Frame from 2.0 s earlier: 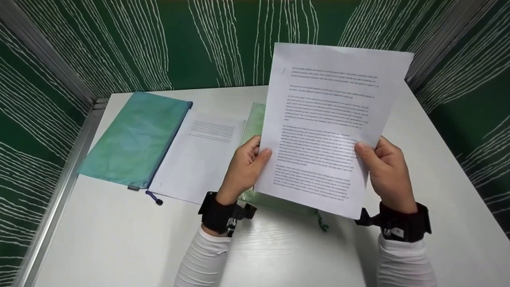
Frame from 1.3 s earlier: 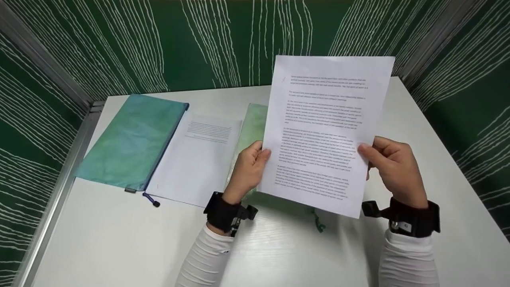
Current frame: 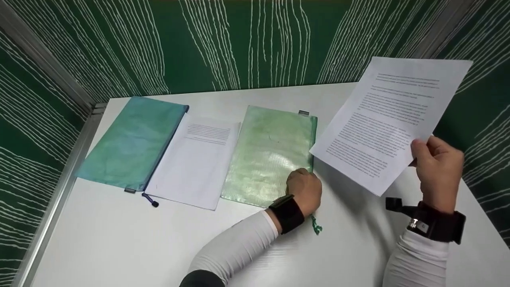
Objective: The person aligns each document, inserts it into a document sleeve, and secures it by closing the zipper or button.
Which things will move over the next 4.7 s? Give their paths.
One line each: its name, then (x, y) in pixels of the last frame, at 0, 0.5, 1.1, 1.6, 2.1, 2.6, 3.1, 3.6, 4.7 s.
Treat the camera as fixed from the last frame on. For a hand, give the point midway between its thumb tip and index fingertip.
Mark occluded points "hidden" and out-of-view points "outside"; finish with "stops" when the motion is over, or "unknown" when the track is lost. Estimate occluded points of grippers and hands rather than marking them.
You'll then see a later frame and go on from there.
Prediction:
printed paper document: (392, 122) (402, 123) (394, 133) (382, 153) (376, 165) (373, 163) (372, 161) (356, 158) (348, 152)
left hand: (321, 182) (318, 181) (308, 176) (300, 170) (300, 170) (302, 174) (302, 175) (303, 176) (305, 188)
right hand: (420, 138) (431, 139) (442, 138) (436, 143) (424, 148) (422, 148) (420, 147) (408, 144) (397, 143)

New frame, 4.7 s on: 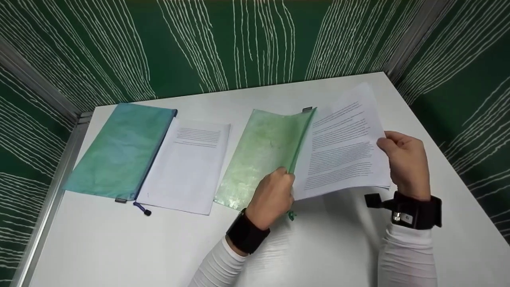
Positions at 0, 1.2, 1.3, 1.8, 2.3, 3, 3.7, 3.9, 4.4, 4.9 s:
printed paper document: (339, 147) (310, 152) (309, 151) (295, 152) (285, 151) (278, 155) (279, 149) stops
light green translucent zipper sleeve: (266, 155) (261, 156) (261, 156) (264, 156) (267, 155) (275, 157) (274, 152) stops
left hand: (297, 186) (298, 170) (299, 170) (305, 171) (308, 172) (311, 173) (302, 157) (300, 156) (298, 163) (297, 172)
right hand: (386, 135) (344, 140) (343, 141) (335, 143) (326, 144) (316, 149) (315, 163) (310, 178) (305, 171) (302, 168)

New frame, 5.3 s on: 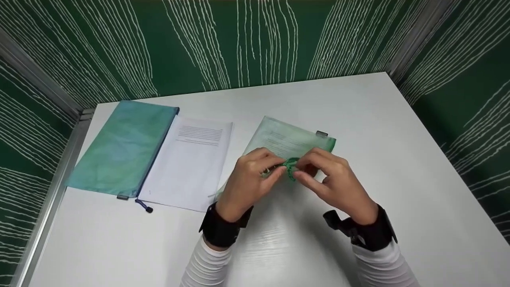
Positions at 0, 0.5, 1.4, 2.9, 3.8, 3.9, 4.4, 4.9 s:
left hand: (297, 165) (295, 162) (291, 160) (280, 151) (273, 148) (273, 148) (268, 146) (266, 145)
right hand: (305, 171) (301, 171) (308, 164) (311, 160) (316, 158) (316, 158) (323, 155) (323, 154)

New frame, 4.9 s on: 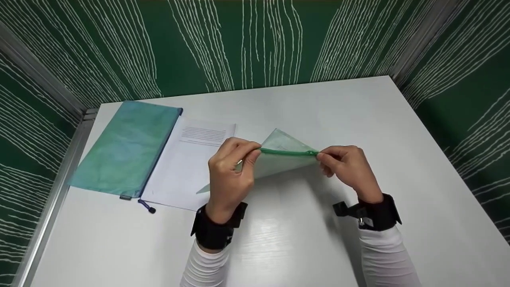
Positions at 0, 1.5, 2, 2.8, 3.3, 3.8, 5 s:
left hand: (272, 147) (269, 144) (268, 144) (266, 145) (265, 144) (262, 144) (258, 143)
right hand: (328, 157) (336, 154) (339, 154) (345, 152) (346, 152) (351, 151) (363, 152)

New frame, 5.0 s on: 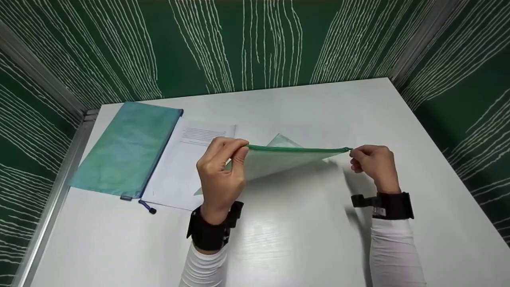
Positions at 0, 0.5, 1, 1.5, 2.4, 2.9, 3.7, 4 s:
light green translucent zipper sleeve: (281, 158) (281, 158) (281, 159) (283, 157) (270, 161) (280, 155) (302, 161) (308, 160)
left hand: (259, 143) (258, 144) (257, 143) (259, 143) (266, 143) (308, 164) (341, 191) (332, 194)
right hand: (362, 153) (361, 154) (366, 153) (368, 150) (328, 160) (321, 161) (341, 157) (351, 155)

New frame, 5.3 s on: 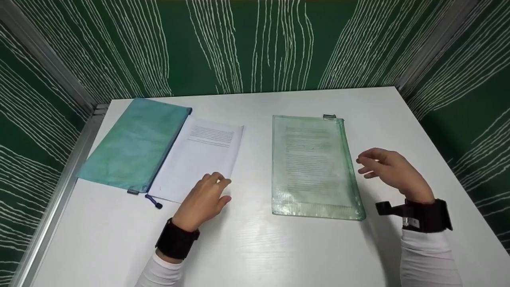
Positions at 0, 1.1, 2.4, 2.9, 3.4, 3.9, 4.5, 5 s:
teal sleeve with blue zipper: (136, 143) (136, 143) (145, 141) (189, 151) (225, 169) (257, 171) (259, 164) (260, 164)
left hand: (240, 188) (159, 181) (153, 174) (187, 191) (224, 210) (253, 209) (264, 191) (260, 183)
right hand: (369, 158) (232, 169) (221, 175) (240, 175) (266, 178) (277, 195) (282, 179) (274, 191)

